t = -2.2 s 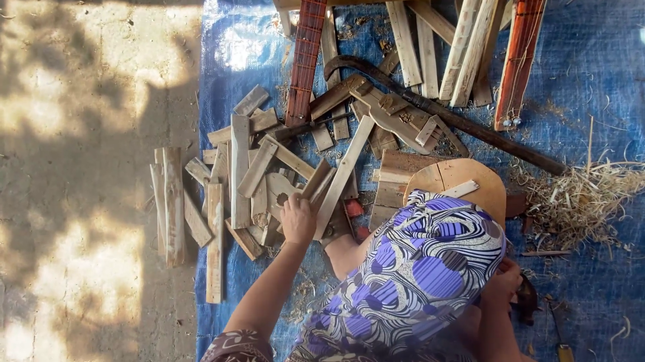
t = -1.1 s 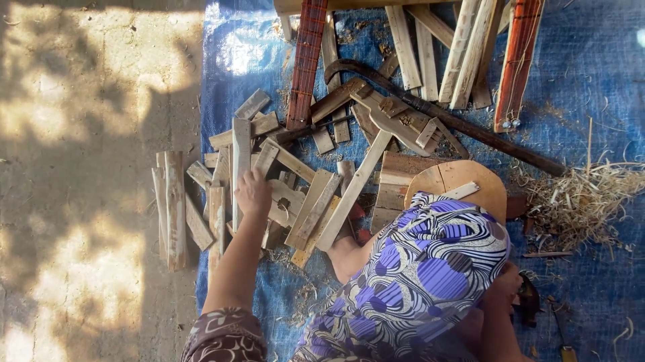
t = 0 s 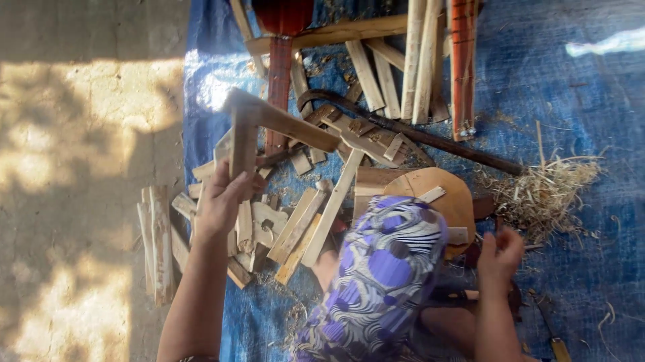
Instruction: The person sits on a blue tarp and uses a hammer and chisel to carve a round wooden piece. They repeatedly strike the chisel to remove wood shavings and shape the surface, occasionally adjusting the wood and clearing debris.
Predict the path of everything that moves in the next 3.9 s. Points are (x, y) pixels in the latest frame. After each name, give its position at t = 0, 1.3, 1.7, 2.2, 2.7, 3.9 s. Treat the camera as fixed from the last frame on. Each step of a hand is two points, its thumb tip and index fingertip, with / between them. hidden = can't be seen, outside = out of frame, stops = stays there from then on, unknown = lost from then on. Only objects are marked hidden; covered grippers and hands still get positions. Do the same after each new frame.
pair of nailed-together wooden slats: (264, 121) (469, 219) (469, 227) (467, 233) (463, 232) (311, 157)
left hand: (248, 175)/(248, 150) (439, 211)/(421, 193) (436, 219)/(436, 204) (446, 217)/(443, 191) (462, 233)/(439, 215) (312, 175)/(303, 165)
right hand: (491, 237)/(505, 233) (448, 244)/(437, 260) (449, 253)/(432, 256) (444, 259)/(436, 268) (429, 253)/(425, 252) (489, 315)/(490, 290)

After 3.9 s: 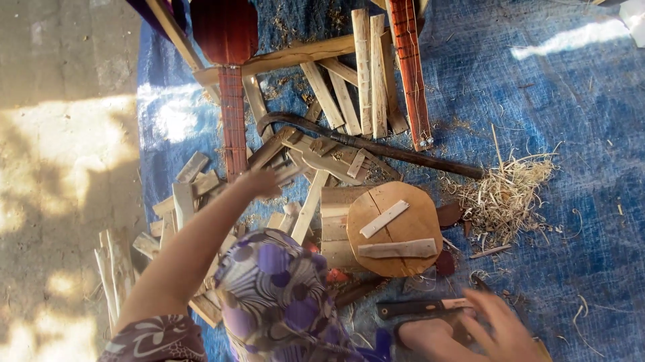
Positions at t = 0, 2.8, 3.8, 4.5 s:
pair of nailed-together wooden slats: (282, 175) (296, 91) stops
thin pale wooden strip: (322, 95) (389, 109) (551, 313) (522, 285)
left hand: (286, 193)/(276, 183) (374, 114)/(383, 113) (508, 290)/(515, 291) (364, 195)/(366, 193)
right hand: (466, 316)/(466, 291) (511, 339)/(501, 320) (547, 327)/(559, 314) (565, 338)/(561, 328)

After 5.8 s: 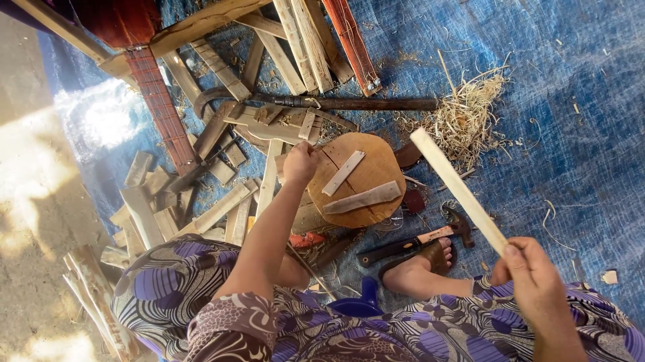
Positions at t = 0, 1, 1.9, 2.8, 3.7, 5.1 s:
thin pale wooden strip: (462, 194) (329, 191) (319, 183) (316, 180) (319, 178) (319, 167)
left hand: (312, 152)/(310, 155) (325, 173)/(324, 179) (323, 171)/(323, 177) (326, 172)/(317, 172) (331, 171)/(318, 169) (328, 168)/(316, 166)
right hand: (506, 252)/(496, 247) (324, 233)/(327, 232) (325, 227)/(324, 226) (325, 228)/(323, 226) (326, 227)/(324, 227) (423, 226)/(457, 216)

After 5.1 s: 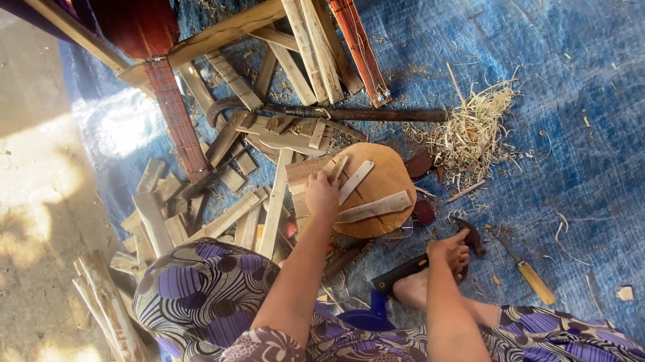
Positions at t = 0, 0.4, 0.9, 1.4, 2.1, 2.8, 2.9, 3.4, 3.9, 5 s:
claw hammer with black grip: (435, 255) (434, 219) (365, 187) (365, 177) (367, 187) (375, 197) (374, 196) (365, 199) (365, 207) (372, 199)
left hand: (339, 182)/(328, 180) (340, 182)/(328, 181) (340, 182)/(329, 181) (341, 183)/(330, 182) (341, 184)/(331, 181) (332, 187)/(329, 189) (331, 187)/(330, 191) (332, 187)/(330, 193) (333, 189)/(331, 195) (337, 187)/(318, 186)
right hand: (434, 241)/(470, 232) (447, 198)/(462, 182) (354, 167)/(356, 153) (354, 165)/(356, 146) (354, 169)/(359, 149) (365, 173)/(370, 152) (363, 174)/(369, 154) (353, 186)/(358, 168) stops

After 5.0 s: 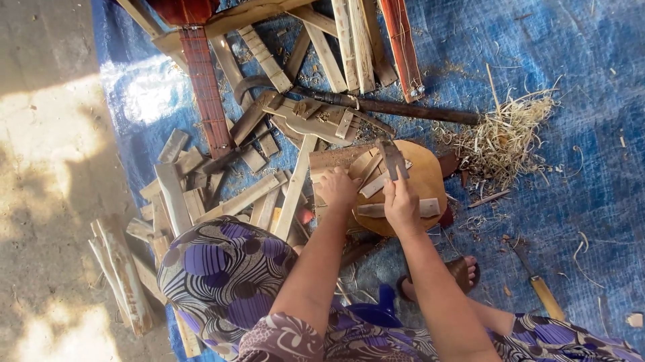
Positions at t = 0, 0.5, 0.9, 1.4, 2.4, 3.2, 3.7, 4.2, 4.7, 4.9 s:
thin pale wooden strip: (364, 174) (365, 167) (367, 170) (374, 156) (376, 162) (360, 147) (394, 133) hidden hidden hidden
round wooden disc with braces: (398, 187) (398, 187) (398, 187) (401, 179) (404, 185) (392, 166) (420, 148) (423, 162) (417, 165) (417, 164)
claw hammer with black grip: (402, 197) (448, 213) (480, 258) (460, 255) (461, 248) stops
clear plastic bag of nails: hidden hidden (424, 234) (424, 234) (424, 234) (419, 232) (420, 242) (411, 233) (409, 240) (410, 239)
left hand: (358, 180)/(339, 177) (354, 172)/(336, 172) (358, 197)/(341, 187) (353, 179)/(343, 174) (368, 183)/(361, 175) (349, 172)/(345, 164) (376, 166)/(372, 152) (395, 193)/(391, 195) (389, 198)/(386, 201) (390, 198)/(387, 199)
right hand: (386, 180)/(391, 164) (442, 185)/(451, 173) (481, 241)/(498, 230) (458, 243)/(488, 234) (448, 219)/(456, 219) (425, 231)/(428, 220) (427, 236)/(425, 232) (405, 240)/(402, 232) (408, 237)/(404, 248) (416, 237)/(418, 248)

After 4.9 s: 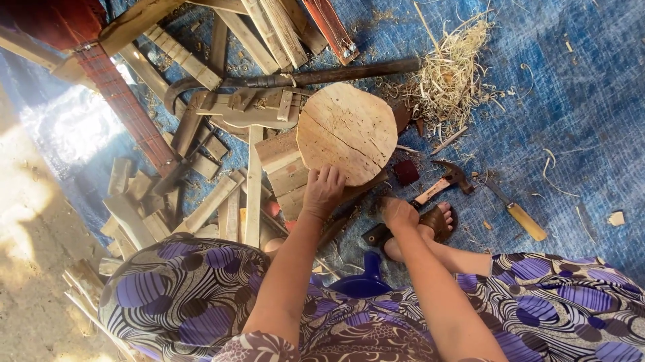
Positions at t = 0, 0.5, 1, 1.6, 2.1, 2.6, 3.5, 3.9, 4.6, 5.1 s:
round wooden disc with braces: (347, 133) (350, 121) (347, 118) (346, 116) (346, 117) (338, 127) (350, 144) stops
clear plastic bag of nails: (378, 205) (378, 199) (374, 199) (382, 194) (384, 195) (388, 187) (465, 177) (464, 177) (464, 184) (453, 184)
left hand: (341, 172)/(339, 174) (342, 152)/(337, 157) (334, 152)/(334, 150) (341, 154)/(334, 152) (340, 156)/(333, 153) (339, 169)/(335, 170) (414, 158)/(418, 142) (413, 159)/(416, 150) (407, 159)/(415, 154) (410, 179)/(410, 164)
right hand: (383, 201)/(389, 212) (382, 207)/(387, 216) (382, 200)/(387, 205) (386, 197)/(386, 201) (389, 197)/(391, 194) (393, 187)/(406, 177) (460, 187)/(445, 168) (450, 186)/(439, 159) (438, 192)/(434, 168) (427, 188)/(428, 174)

